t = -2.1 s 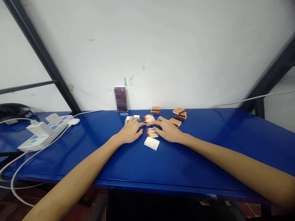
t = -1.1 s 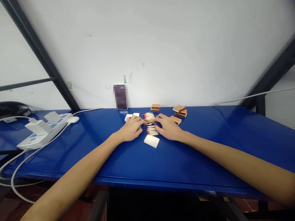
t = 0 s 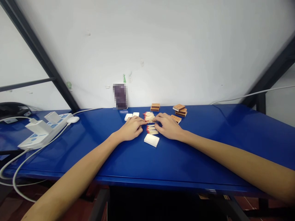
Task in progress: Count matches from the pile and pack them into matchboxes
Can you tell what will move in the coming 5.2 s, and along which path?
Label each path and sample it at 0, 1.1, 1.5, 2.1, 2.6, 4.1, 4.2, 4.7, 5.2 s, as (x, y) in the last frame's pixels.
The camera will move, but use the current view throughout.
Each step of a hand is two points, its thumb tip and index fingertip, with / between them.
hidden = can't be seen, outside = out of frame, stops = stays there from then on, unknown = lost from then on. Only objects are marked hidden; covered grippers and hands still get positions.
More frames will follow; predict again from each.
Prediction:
right hand: (155, 123)/(152, 122) (154, 123)/(155, 128) (154, 123)/(154, 127) (155, 125)/(152, 127) (157, 123)/(152, 124) (154, 124)/(150, 121) stops

